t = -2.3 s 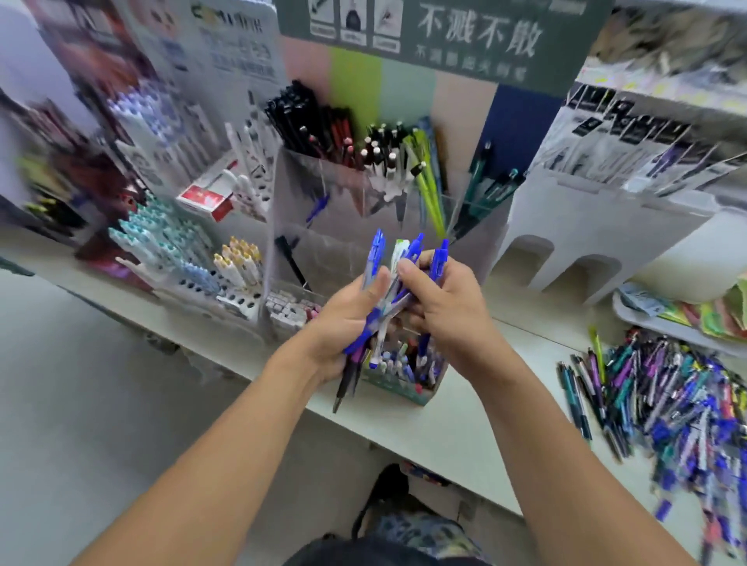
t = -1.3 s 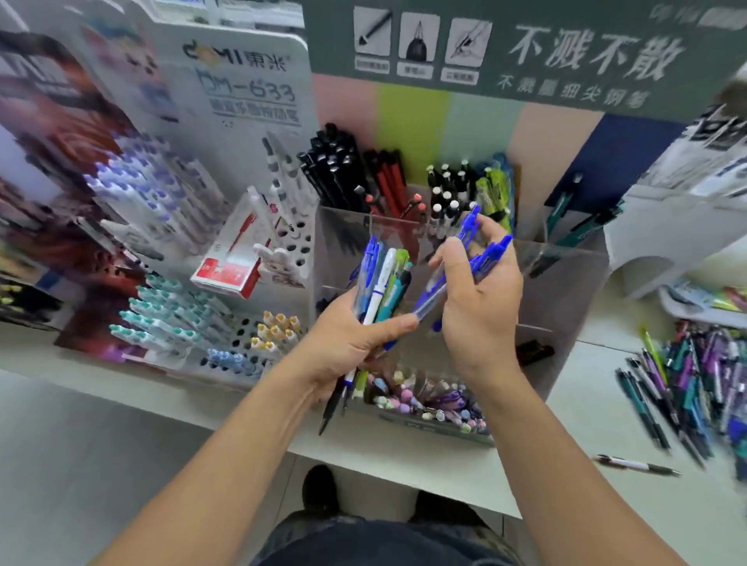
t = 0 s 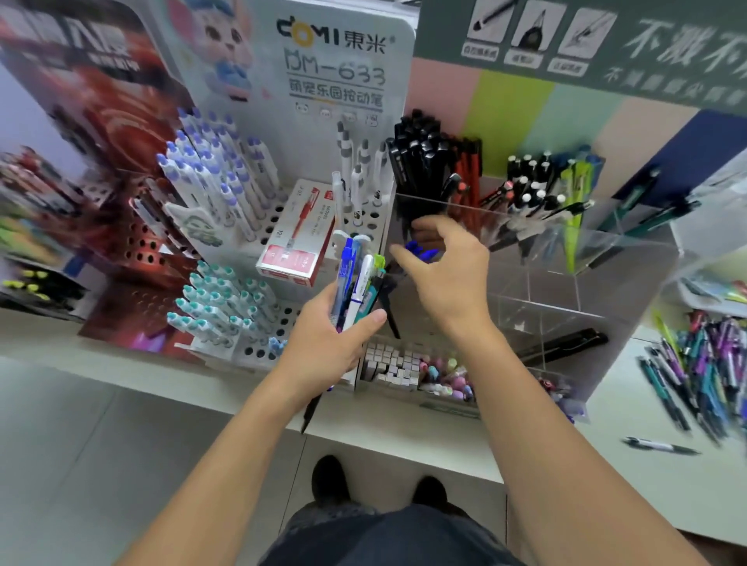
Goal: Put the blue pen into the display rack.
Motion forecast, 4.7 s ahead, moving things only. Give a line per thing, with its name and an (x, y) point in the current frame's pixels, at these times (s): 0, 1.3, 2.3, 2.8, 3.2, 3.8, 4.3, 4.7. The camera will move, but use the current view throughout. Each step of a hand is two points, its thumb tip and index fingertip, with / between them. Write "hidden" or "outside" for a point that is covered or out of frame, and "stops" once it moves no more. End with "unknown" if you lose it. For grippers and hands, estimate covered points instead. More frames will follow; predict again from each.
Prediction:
blue pens: (418, 252) (422, 243) (434, 250) stops
light blue pen: (344, 280) (382, 291) (546, 278) outside (681, 152) (651, 186) (606, 171) (598, 183)
lime green pen: (376, 274) (400, 291) (544, 299) (669, 180) (638, 202) (625, 207) (584, 229) (593, 217)
teal and black pen: (370, 298) (393, 310) (551, 303) (521, 276) (516, 276) (511, 279) (527, 272) (555, 268)
white pen with blue clip: (357, 294) (357, 358) (495, 310) (471, 293) (475, 292) (472, 298) (481, 297) (499, 297)
purple and black pen: (312, 408) (332, 423) (449, 371) (430, 360) (426, 365) (429, 371) (443, 355) (458, 360)
left hand: (380, 308)/(377, 299) (400, 323)/(408, 322) (543, 324)/(559, 326) (512, 298)/(526, 296) (515, 295)/(518, 295) (514, 297)/(516, 297) (524, 289)/(522, 287) (547, 287)/(549, 280)
right hand: (396, 245)/(410, 227) (420, 242)/(426, 222) (577, 252)/(559, 261) outside (711, 146)/(686, 145) (681, 173)/(666, 164) (611, 183)/(619, 181) (597, 226)/(595, 233)

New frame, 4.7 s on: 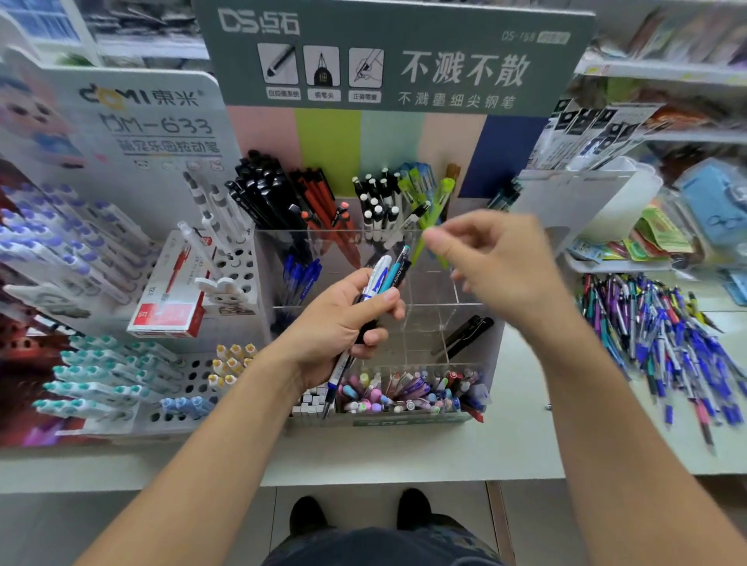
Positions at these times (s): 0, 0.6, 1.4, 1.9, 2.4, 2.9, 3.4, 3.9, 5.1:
teal and black pen: (392, 274) (427, 283) (472, 188) (462, 204) stops
black pen: (400, 274) (419, 273) (394, 286) (371, 292) (304, 146) (265, 192) hidden hidden hidden
white pen with blue clip: (363, 309) (388, 306) (366, 315) (350, 316) (274, 295) (280, 299) (419, 258) (422, 251) (386, 285)
purple and black pen: (335, 379) (365, 376) (346, 354) (328, 360) (253, 360) (246, 345) (294, 351) (304, 282) (291, 247)
left hand: (401, 292)/(405, 283) (426, 286)/(426, 286) (389, 300)/(397, 292) (375, 301)/(374, 282) (284, 279)/(288, 264) (266, 282)/(275, 280) (318, 260)/(334, 266) (304, 238)/(341, 253) (293, 234)/(311, 231)
right hand: (423, 229)/(432, 234) (439, 268)/(444, 258) (459, 191)/(457, 168) (412, 228)/(419, 232) (312, 106)/(325, 109) (264, 173)/(290, 195) (452, 238)/(459, 221) (439, 217)/(440, 200) (382, 265)/(375, 244)

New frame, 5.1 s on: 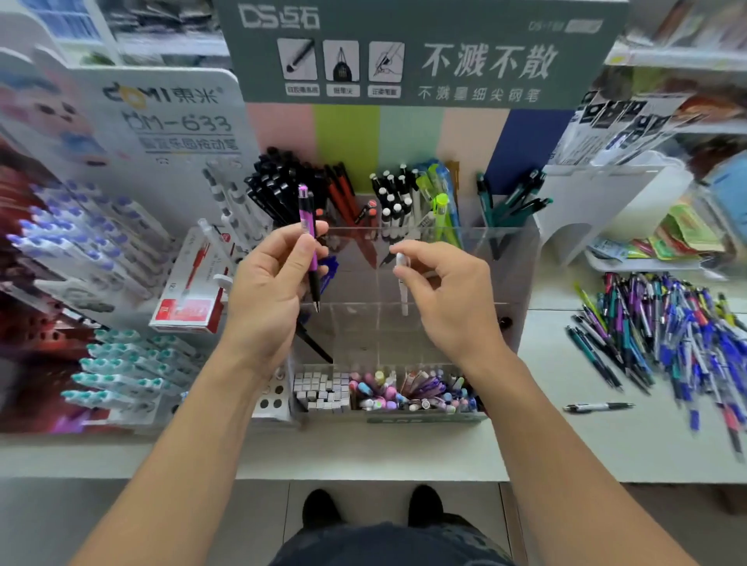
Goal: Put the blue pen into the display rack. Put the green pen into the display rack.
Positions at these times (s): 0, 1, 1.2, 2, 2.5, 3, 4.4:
purple and black pen: (309, 245) (358, 257) (339, 281) (339, 286) stops
white pen with black grip: (598, 407) (598, 407) (598, 407) (598, 407) (598, 407) (615, 382) hidden
bunch of assorted pens: (607, 348) (607, 348) (607, 348) (607, 348) (607, 348) (607, 348) (652, 331)
left hand: (312, 232)/(329, 229) (309, 265)/(309, 246) (295, 279)/(297, 264) (320, 298)/(321, 285) (624, 439)/(605, 433) (616, 375)/(616, 382) (688, 347)/(679, 328)
right hand: (400, 264)/(393, 242) (360, 240)/(358, 234) (329, 269)/(337, 265) (346, 285)/(353, 274) (658, 462)/(653, 448) (644, 413)/(630, 393) (699, 264)/(679, 246)

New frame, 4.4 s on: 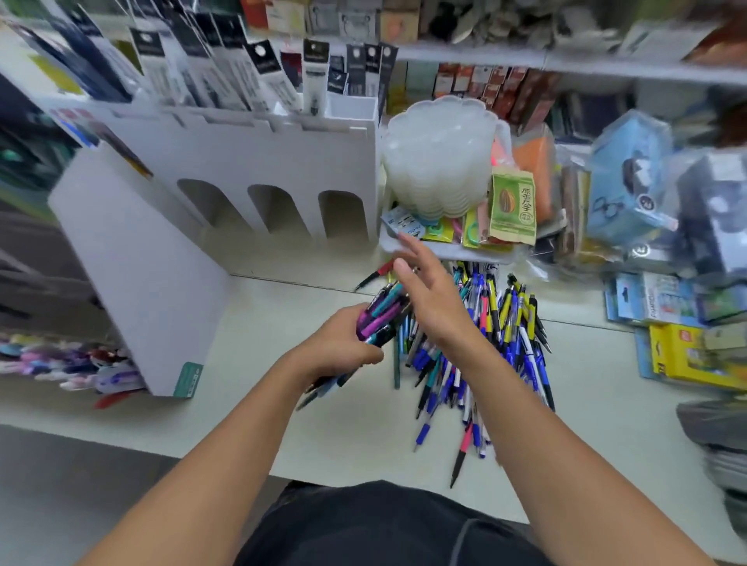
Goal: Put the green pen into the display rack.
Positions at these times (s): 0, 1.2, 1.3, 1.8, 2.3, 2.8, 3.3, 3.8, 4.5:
white pen with black grip: hidden hidden hidden hidden (353, 306) (190, 341) outside outside outside
bunch of assorted pens: (364, 333) (334, 274) (340, 273) (350, 253) (327, 340) (178, 400) outside outside outside
teal and black pen: hidden hidden hidden hidden hidden (210, 380) outside outside outside
left hand: (380, 357)/(383, 333) (349, 250)/(340, 251) (355, 249)/(345, 248) (380, 240)/(372, 239) (365, 328)/(365, 320) (200, 380)/(204, 375) outside outside outside
right hand: (394, 260)/(391, 234) (437, 267)/(404, 262) (438, 261)/(402, 257) (444, 248)/(421, 251) (359, 285)/(358, 296) (207, 352)/(199, 337) outside outside outside

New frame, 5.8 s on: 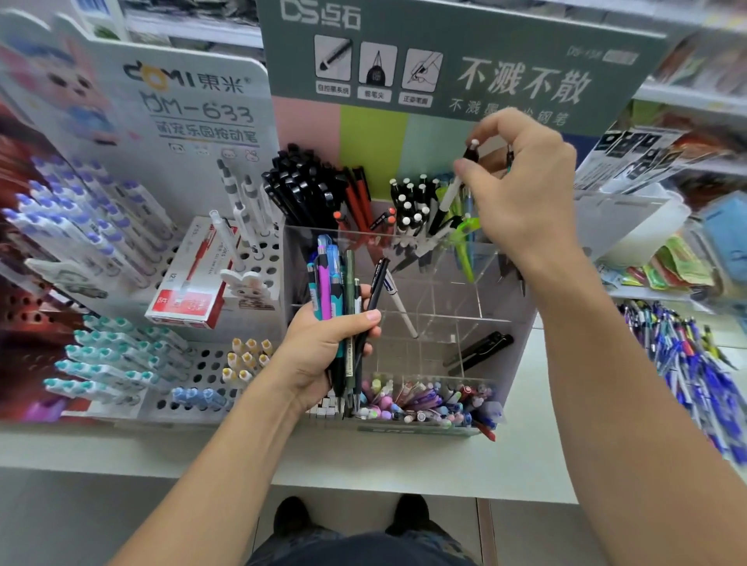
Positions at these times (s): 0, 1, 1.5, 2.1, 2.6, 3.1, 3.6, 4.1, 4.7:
white pen with black grip: (453, 190) (425, 224) hidden hidden hidden hidden hidden hidden hidden
bunch of assorted pens: (338, 321) (342, 317) (363, 329) (280, 317) (266, 324) (341, 339) (348, 351) (306, 352) (331, 320)
black pen: (376, 292) (384, 288) (408, 312) (397, 155) (311, 184) hidden hidden hidden hidden
white pen with black grip: hidden hidden hidden hidden (293, 329) (396, 321) (437, 307) (397, 297) (470, 205)
teal and black pen: (511, 163) (479, 291) (463, 352) (479, 292) (482, 334) (485, 371) (504, 379) (469, 374) (515, 335)
teal and black pen: hidden hidden hidden hidden hidden hidden hidden (330, 307) (367, 278)
left hand: (381, 316)/(372, 295) (389, 309)/(381, 287) (402, 330)/(400, 308) (322, 303)/(314, 286) (308, 301)/(309, 303) (384, 329)/(379, 325) (387, 347)/(389, 337) (339, 343)/(335, 337) (371, 308)/(371, 303)
right hand: (455, 158)/(466, 147) (419, 211)/(421, 174) (393, 283)/(401, 305) (410, 128)/(398, 135) (310, 181)/(321, 161) (418, 276)/(412, 281) (460, 285)/(452, 284) (423, 278)/(414, 270) (488, 187)/(487, 176)

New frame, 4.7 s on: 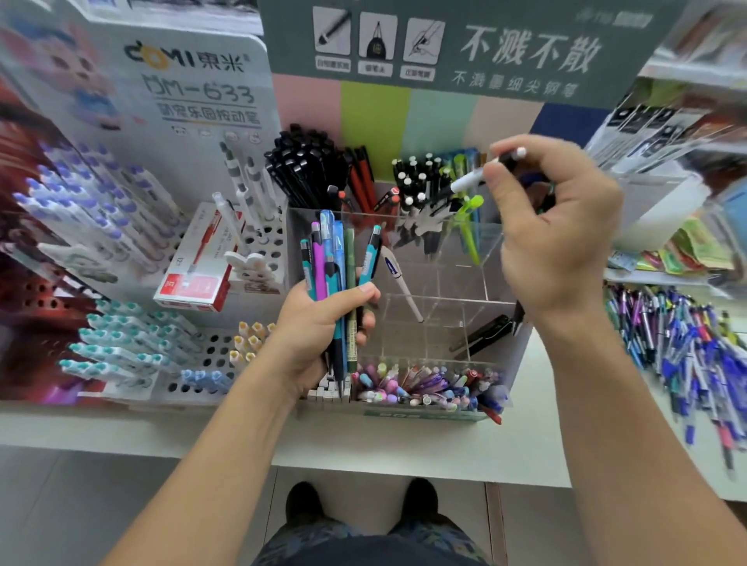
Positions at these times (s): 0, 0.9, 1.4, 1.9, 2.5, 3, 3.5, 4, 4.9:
bunch of assorted pens: (334, 301) (344, 297) (352, 305) (358, 325) (380, 355) (406, 336) (431, 295) (422, 306) (439, 291)
white pen with black grip: (473, 180) (434, 201) hidden hidden hidden hidden hidden hidden hidden
teal and black pen: (519, 313) (529, 343) (536, 362) (465, 337) (455, 321) (503, 310) (634, 176) (539, 194) (539, 197)
teal and black pen: (370, 259) (384, 256) (394, 275) (443, 300) (464, 304) (495, 310) (628, 176) (548, 192) (553, 206)
pair of teal pens: hidden hidden hidden hidden hidden hidden (420, 264) (409, 274) (474, 282)
left hand: (374, 289)/(374, 284) (388, 286)/(384, 280) (394, 295)/(392, 281) (399, 308)/(392, 314) (422, 329)/(416, 340) (450, 322)/(441, 327) (485, 283)/(472, 275) (465, 299)/(455, 287) (444, 311)/(438, 296)
right hand: (491, 161)/(491, 149) (449, 200)/(437, 183) (394, 234)/(417, 263) (463, 254)/(450, 270) (505, 274)/(503, 274) (535, 276)/(538, 282) (668, 138)/(688, 140) (541, 175)/(539, 170) (429, 280)/(459, 310)

